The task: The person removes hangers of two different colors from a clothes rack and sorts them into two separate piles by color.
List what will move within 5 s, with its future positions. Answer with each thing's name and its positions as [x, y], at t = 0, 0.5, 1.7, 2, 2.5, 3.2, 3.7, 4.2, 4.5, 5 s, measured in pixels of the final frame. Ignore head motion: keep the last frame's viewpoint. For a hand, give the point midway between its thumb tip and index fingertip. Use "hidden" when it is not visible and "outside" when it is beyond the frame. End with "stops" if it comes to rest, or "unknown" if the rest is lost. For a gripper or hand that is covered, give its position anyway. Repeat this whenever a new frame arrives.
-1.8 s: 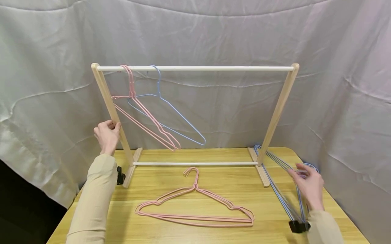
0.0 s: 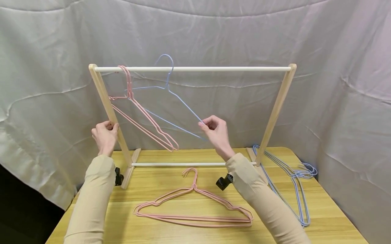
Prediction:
blue wire hanger: [169, 102] [176, 100] [211, 113] [223, 115] [246, 118] [280, 122] [300, 126] [315, 131] [320, 132] [328, 140]
right hand: [201, 125] [210, 127] [245, 144] [255, 148] [275, 154] [301, 162] [315, 169] [323, 174] [326, 177] [330, 182]

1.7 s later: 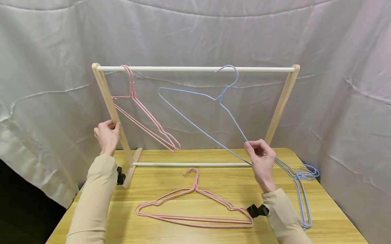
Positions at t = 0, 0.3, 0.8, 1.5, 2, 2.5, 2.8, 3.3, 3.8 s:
blue wire hanger: [213, 113] [225, 115] [248, 119] [283, 122] [303, 127] [319, 132] [324, 134] [331, 142] [308, 154]
right hand: [247, 145] [257, 149] [277, 155] [304, 164] [317, 170] [326, 176] [328, 178] [333, 184] [324, 192]

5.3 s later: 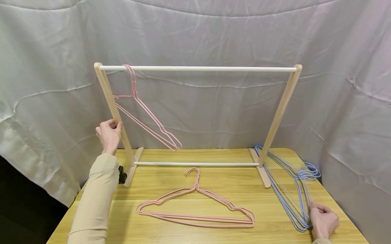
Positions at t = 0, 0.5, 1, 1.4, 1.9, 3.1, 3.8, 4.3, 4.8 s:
pink wire hanger: [143, 110] [143, 110] [143, 110] [143, 110] [143, 110] [148, 106] [156, 99] [167, 106] [182, 117]
right hand: [313, 203] [308, 204] [304, 184] [248, 145] [179, 125] [164, 118] [175, 113] [187, 120] [202, 132]

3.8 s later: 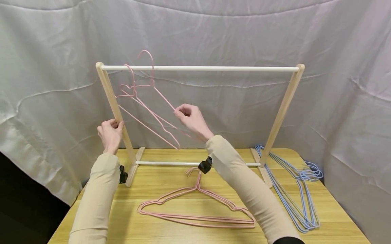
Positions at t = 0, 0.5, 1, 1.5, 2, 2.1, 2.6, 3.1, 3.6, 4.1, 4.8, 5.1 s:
pink wire hanger: [157, 99] [169, 106] [183, 117] [193, 129] [198, 144] [198, 146] [199, 159] [197, 174] [196, 189] [195, 199] stops
right hand: [176, 113] [189, 119] [204, 132] [215, 144] [221, 156] [222, 158] [225, 169] [223, 180] [221, 190] [220, 197] [222, 200] [222, 200]

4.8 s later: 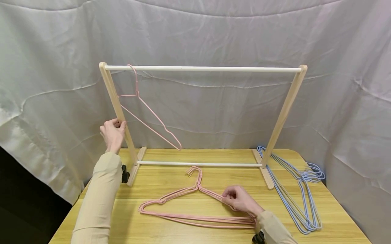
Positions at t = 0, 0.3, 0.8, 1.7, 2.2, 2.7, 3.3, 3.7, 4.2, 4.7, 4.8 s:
pink wire hanger: [144, 111] [144, 111] [144, 111] [144, 111] [144, 111] [144, 111] [144, 111] [144, 110] [147, 107] [151, 105] [151, 107]
right hand: [223, 200] [224, 201] [223, 198] [197, 139] [176, 126] [165, 127] [164, 127] [164, 123] [168, 120] [173, 122] [174, 123]

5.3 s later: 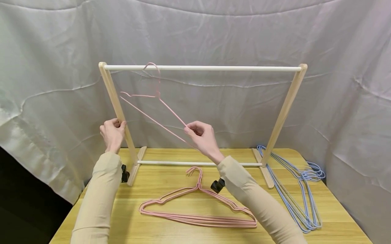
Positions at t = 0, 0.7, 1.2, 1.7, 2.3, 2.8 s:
pink wire hanger: [161, 111] [179, 127] [188, 142] [194, 154] [196, 174] hidden
right hand: [186, 130] [207, 145] [217, 158] [224, 168] [228, 182] unknown

